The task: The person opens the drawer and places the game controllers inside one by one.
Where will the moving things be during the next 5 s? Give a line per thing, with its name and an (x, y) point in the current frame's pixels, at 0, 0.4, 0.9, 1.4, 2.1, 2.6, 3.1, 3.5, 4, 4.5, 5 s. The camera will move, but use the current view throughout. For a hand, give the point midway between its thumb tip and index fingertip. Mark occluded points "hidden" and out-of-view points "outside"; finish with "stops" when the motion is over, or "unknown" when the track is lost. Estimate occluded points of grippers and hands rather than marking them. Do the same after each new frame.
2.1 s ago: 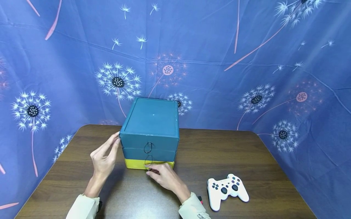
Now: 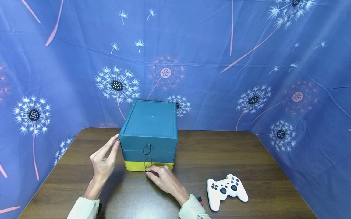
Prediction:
yellow drawer: (148, 166) (148, 168) (147, 171) (147, 173) (146, 176) (146, 178) (146, 180) (146, 181) stops
right hand: (148, 174) (147, 179) (147, 185) (146, 191) (145, 199) (146, 204) (146, 208) (144, 212) (143, 217) (144, 215) (154, 214)

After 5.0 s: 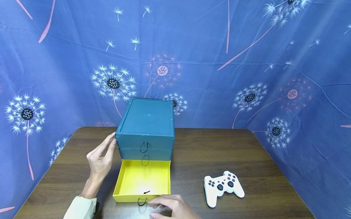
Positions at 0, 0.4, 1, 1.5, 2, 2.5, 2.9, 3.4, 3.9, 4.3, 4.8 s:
right hand: (152, 212) (160, 211) (173, 204) (186, 199) (200, 195) (216, 191) (225, 190) (235, 190) (241, 189) stops

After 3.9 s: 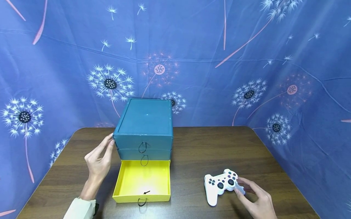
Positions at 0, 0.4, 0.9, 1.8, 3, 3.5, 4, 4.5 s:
white game controller: (224, 183) (224, 183) (224, 183) (224, 183) (221, 182) (218, 182) (212, 178) (201, 178)
right hand: (242, 187) (244, 186) (244, 186) (240, 185) (238, 186) (235, 187) (230, 183) (218, 182)

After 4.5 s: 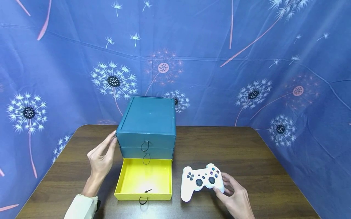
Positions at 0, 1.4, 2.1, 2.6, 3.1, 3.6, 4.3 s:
white game controller: (203, 179) (171, 179) (160, 176) (154, 176) (151, 174) (150, 172) (148, 172)
right hand: (221, 183) (189, 181) (179, 179) (173, 179) (171, 178) (169, 177) (167, 177)

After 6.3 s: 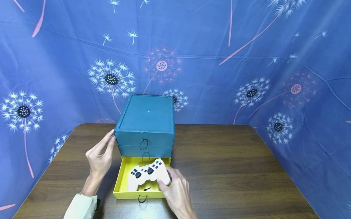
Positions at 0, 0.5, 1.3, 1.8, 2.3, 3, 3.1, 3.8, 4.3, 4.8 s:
right hand: (163, 177) (163, 178) (163, 177) (146, 203) (141, 208) (139, 206) (139, 206) (140, 204) (141, 200) (141, 197)

